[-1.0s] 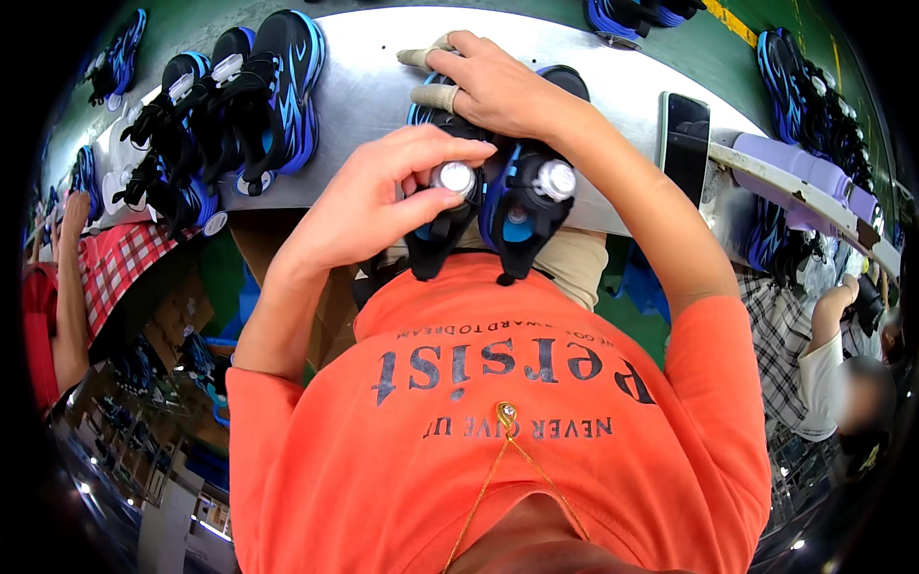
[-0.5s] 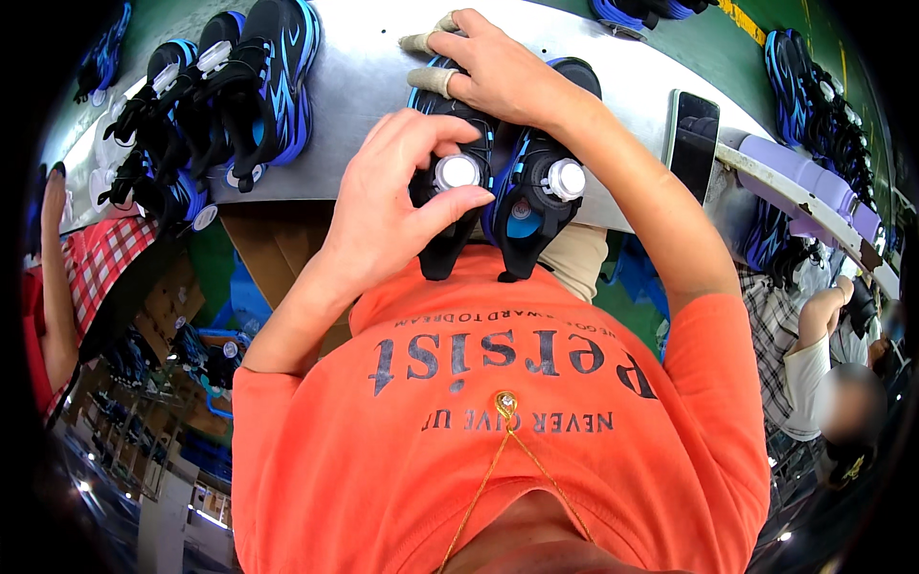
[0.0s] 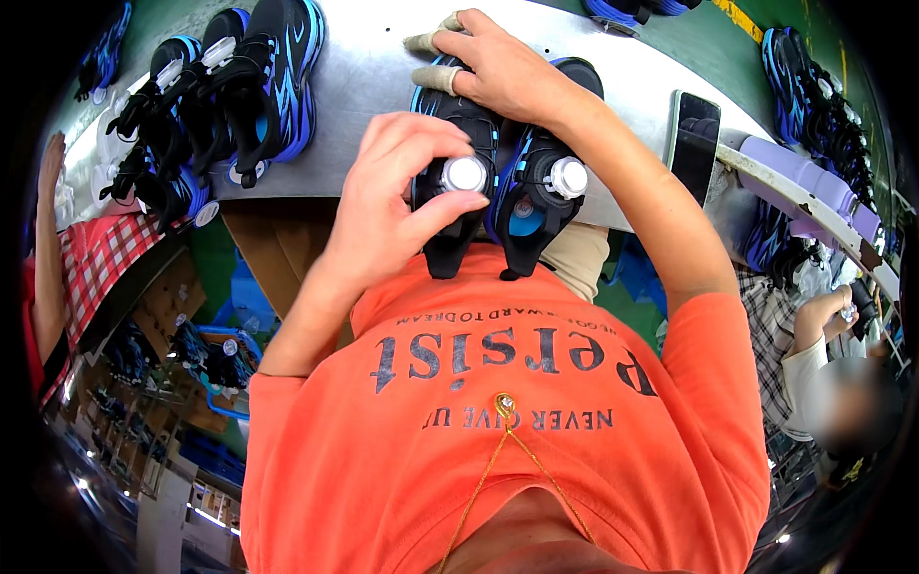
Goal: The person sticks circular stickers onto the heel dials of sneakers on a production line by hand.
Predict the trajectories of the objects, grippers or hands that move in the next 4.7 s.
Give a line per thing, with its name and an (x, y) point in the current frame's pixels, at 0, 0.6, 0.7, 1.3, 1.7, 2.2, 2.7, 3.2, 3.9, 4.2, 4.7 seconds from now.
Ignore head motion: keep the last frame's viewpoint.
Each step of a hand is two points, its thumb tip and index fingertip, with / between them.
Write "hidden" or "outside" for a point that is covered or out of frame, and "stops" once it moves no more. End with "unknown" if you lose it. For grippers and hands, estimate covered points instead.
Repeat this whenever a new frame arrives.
black and blue dial sneaker: (454, 165) (456, 154) (459, 158) (452, 158) (451, 161) (443, 153) (478, 123) outside outside stops
black and blue dial sneaker: (546, 172) (546, 172) (546, 172) (546, 172) (546, 172) (546, 172) (558, 177) outside stops
black and blue dial sneaker: hidden hidden hidden hidden hidden hidden hidden outside (485, 48) (438, 51) (438, 51)
black and blue dial sneaker: hidden hidden hidden hidden hidden outside outside outside (575, 146) (537, 139) (526, 142)
black and blue dial sneaker: (615, 10) (615, 10) (615, 10) (615, 10) (615, 10) (615, 10) (615, 10) outside (723, 23) stops
black and blue dial sneaker: (668, 6) (668, 6) (668, 6) (668, 6) (668, 6) (668, 6) (668, 6) (788, 7) (796, 72) stops
left hand: (472, 207)/(466, 155) (427, 204)/(451, 204) (435, 196)/(460, 195) (439, 190)/(466, 194) (441, 183)/(464, 183) (435, 182)/(458, 191) (516, 227)/(515, 203) outside (419, 77)/(428, 41) (466, 170)/(464, 141) (474, 113)/(470, 98)
right hand: (423, 77)/(413, 43) (498, 195)/(439, 157) (479, 189)/(441, 155) (474, 196)/(456, 161) (485, 199)/(448, 140) (466, 188)/(457, 146) unknown

